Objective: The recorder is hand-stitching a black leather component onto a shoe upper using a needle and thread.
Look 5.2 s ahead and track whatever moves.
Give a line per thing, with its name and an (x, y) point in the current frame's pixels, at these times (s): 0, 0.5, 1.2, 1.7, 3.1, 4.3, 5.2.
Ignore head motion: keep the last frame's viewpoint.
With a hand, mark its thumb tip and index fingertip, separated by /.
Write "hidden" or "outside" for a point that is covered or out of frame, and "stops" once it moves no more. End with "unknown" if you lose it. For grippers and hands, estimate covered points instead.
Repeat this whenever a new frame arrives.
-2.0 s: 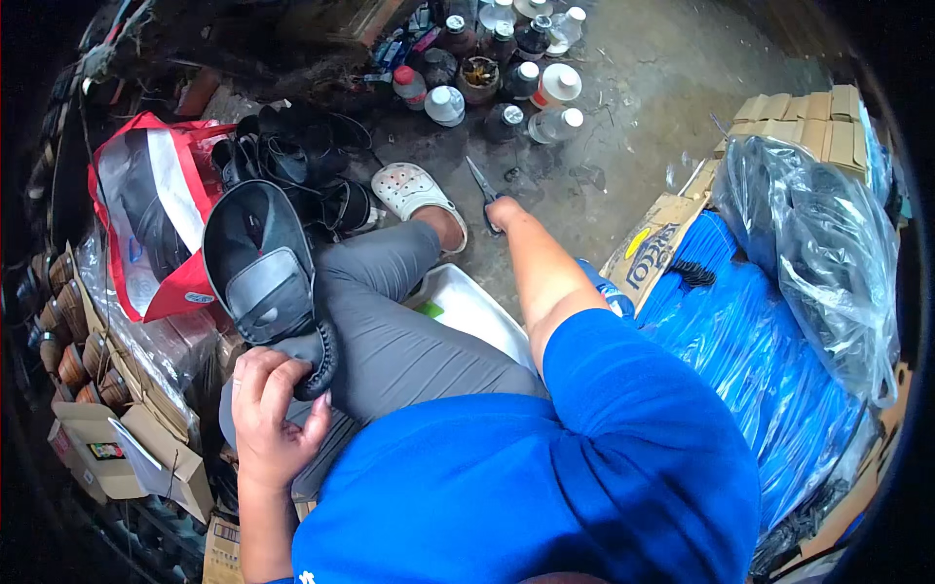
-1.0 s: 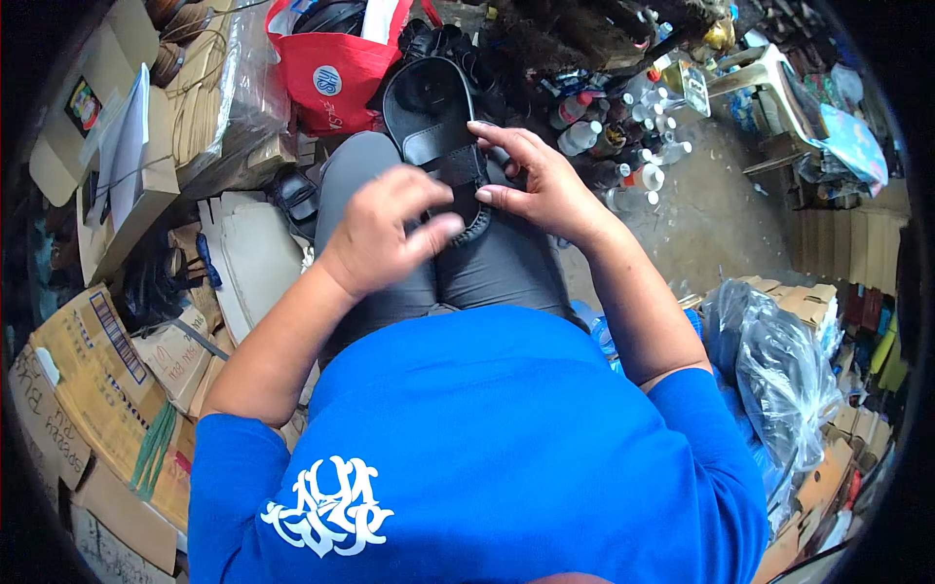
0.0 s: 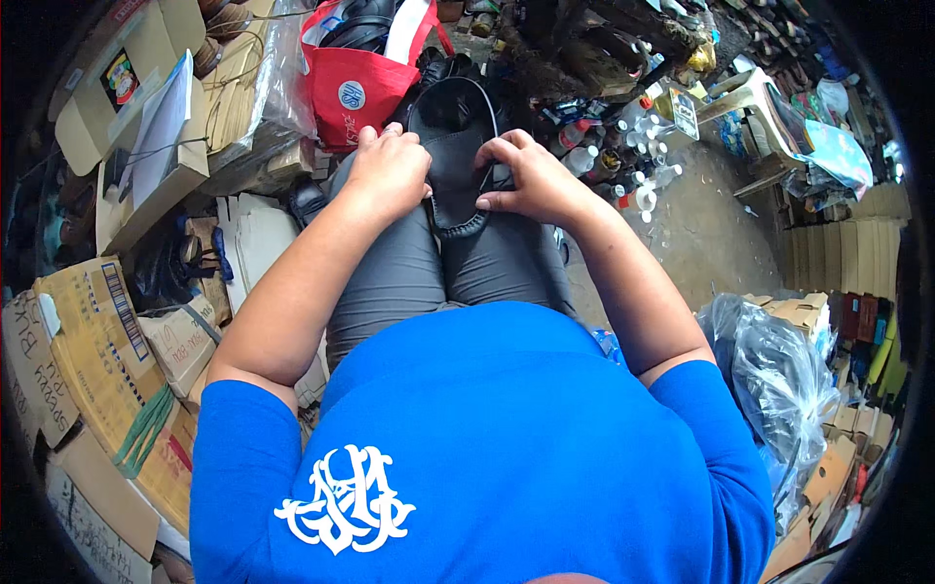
sewing needle with black thread: hidden hidden (462, 198) (503, 201) (583, 96) (524, 192) (500, 195)
left hand: (420, 190)/(410, 177) (470, 213)/(453, 205) (443, 192)/(430, 175) (489, 175)/(494, 139) (466, 168)/(477, 162) (474, 216)/(500, 205) (464, 227)/(478, 213)
right hand: (486, 205)/(486, 165) (495, 208)/(491, 162) (495, 210)/(488, 166) (509, 212)/(509, 149) (628, 97)/(597, 35) (542, 203)/(533, 191) (522, 208)/(512, 197)

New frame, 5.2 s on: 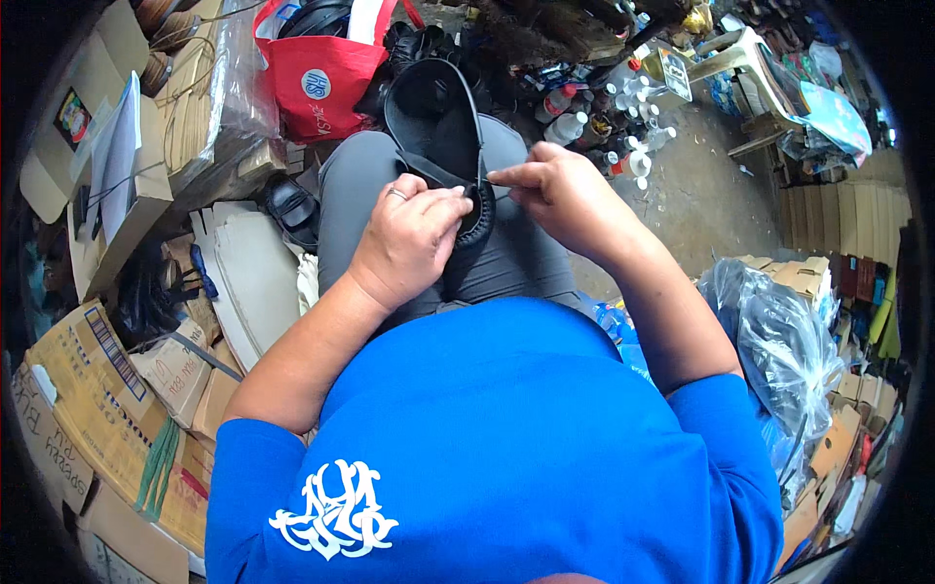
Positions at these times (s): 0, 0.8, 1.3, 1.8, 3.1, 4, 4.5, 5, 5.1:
sewing needle with black thread: (488, 180) (455, 163) (514, 134) hidden (487, 182) hidden hidden (590, 160) (597, 154)
left hand: (451, 218)/(465, 202) (462, 199)/(447, 152) (481, 204)/(478, 149) (484, 201)/(471, 155) (466, 212)/(467, 205) (460, 234)/(464, 208) (474, 223)/(471, 176) (484, 220)/(482, 182) (477, 223)/(471, 191)
right hand: (514, 192)/(502, 180) (474, 169)/(479, 157) (693, 76)/(673, 22) unknown

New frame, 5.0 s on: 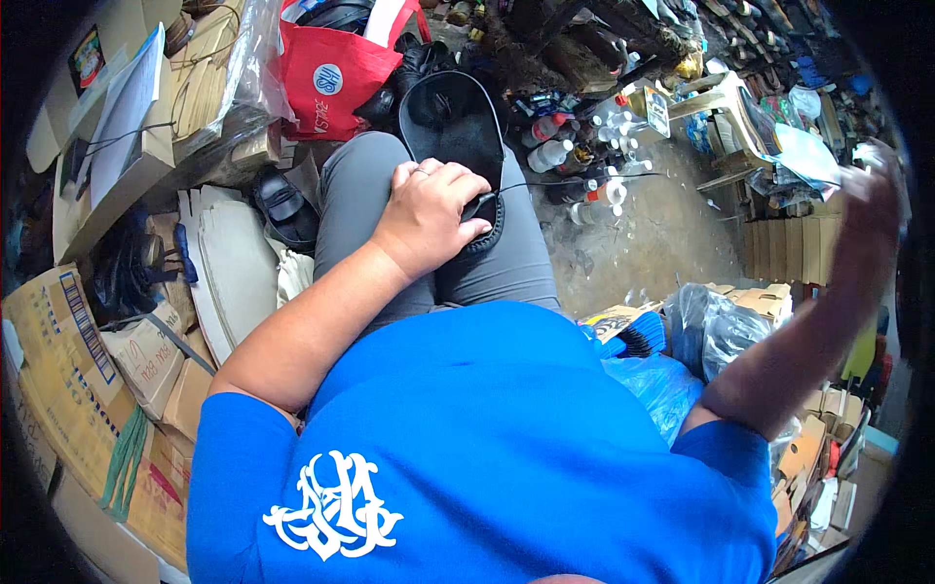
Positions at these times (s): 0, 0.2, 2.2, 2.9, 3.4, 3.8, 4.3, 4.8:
black leather shoe upper: (456, 149) (445, 151) (452, 148) (450, 154) (457, 151) (454, 164) stops
sewing needle with black thread: (584, 180) (595, 174) (564, 176) (498, 197) (491, 197) (497, 194) (493, 195) (489, 199)
left hand: (480, 228)/(483, 192) (474, 230)/(472, 199) (478, 232)/(476, 201) (468, 221)/(473, 203) (471, 198)/(475, 191) (477, 192)/(480, 188) (476, 189)/(477, 175) (462, 206)/(466, 189)
right hand: (872, 193)/(860, 172) (625, 183)/(616, 164) (853, 148)/(847, 130) (521, 197)/(512, 193) (510, 197)/(497, 192) (520, 207)/(502, 196) (505, 205)/(495, 197) (506, 205)/(495, 198)

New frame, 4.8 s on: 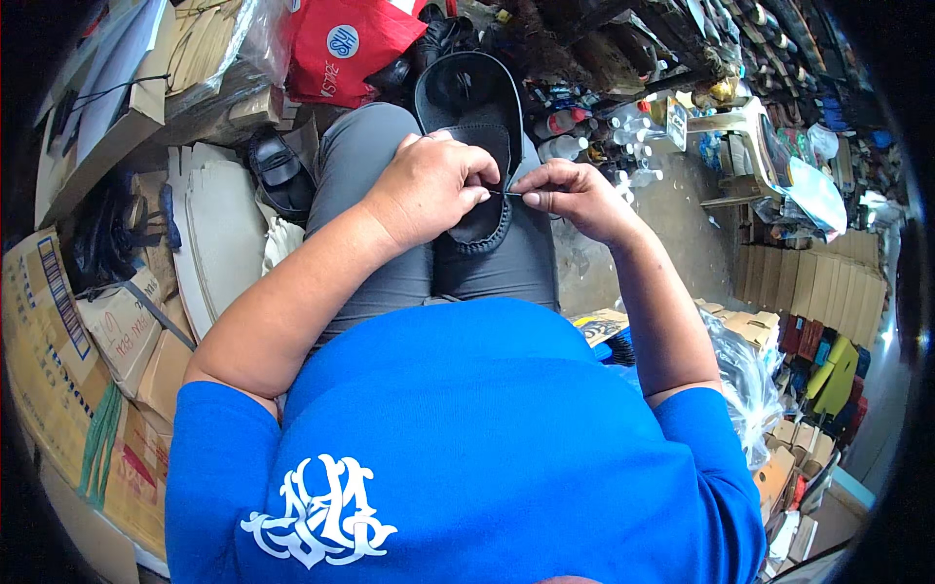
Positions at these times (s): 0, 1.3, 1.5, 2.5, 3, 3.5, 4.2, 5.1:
sewing needle with black thread: (508, 193) (495, 196) (516, 190) (400, 197) (377, 197) (227, 331) (368, 239) hidden
left hand: (480, 197)/(487, 179) (483, 252)/(481, 233) (479, 205)/(479, 190) (339, 219)/(339, 216) (347, 210)/(340, 184) (184, 319)/(191, 304) (360, 201)/(353, 196) unknown
right hand: (526, 202)/(514, 193) (513, 206)/(521, 196) (532, 203)/(542, 190) (505, 173)/(520, 164) (496, 181)/(502, 184) (500, 187)/(502, 178) (512, 209)/(520, 190) (506, 205)/(506, 182)

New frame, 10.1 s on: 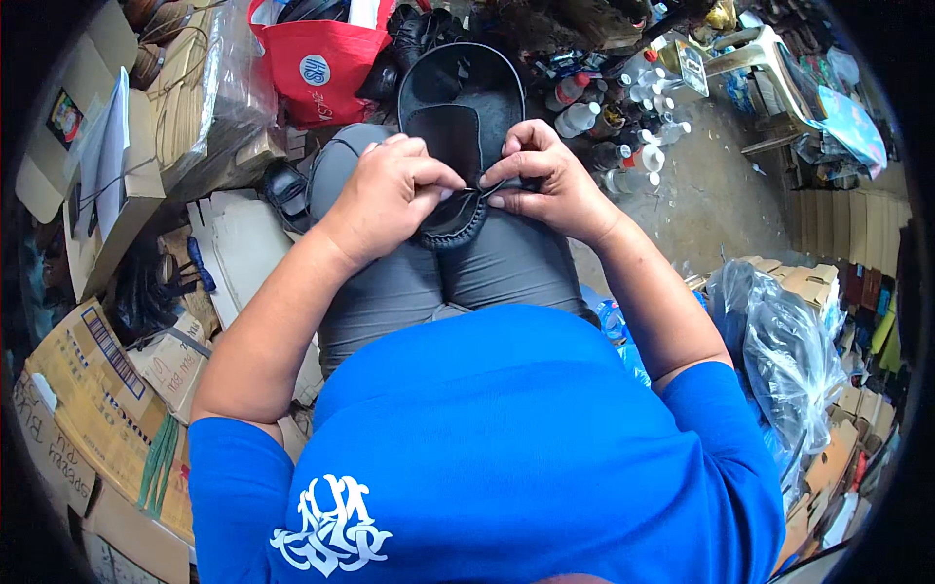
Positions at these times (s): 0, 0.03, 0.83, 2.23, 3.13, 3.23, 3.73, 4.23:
sewing needle with black thread: (470, 190) (471, 189) (479, 186) (477, 182) (488, 181) (479, 185) (454, 178) (469, 179)
left hand: (434, 190)/(459, 186) (436, 193)/(456, 187) (452, 194)/(463, 186) (452, 190)/(456, 182) (458, 182)/(465, 176) (452, 186)/(457, 179) (464, 119)/(479, 88) (451, 184)/(449, 176)
right hand: (497, 210)/(487, 184) (497, 209)/(487, 183) (505, 198)/(493, 174) (491, 173)/(490, 162) stops

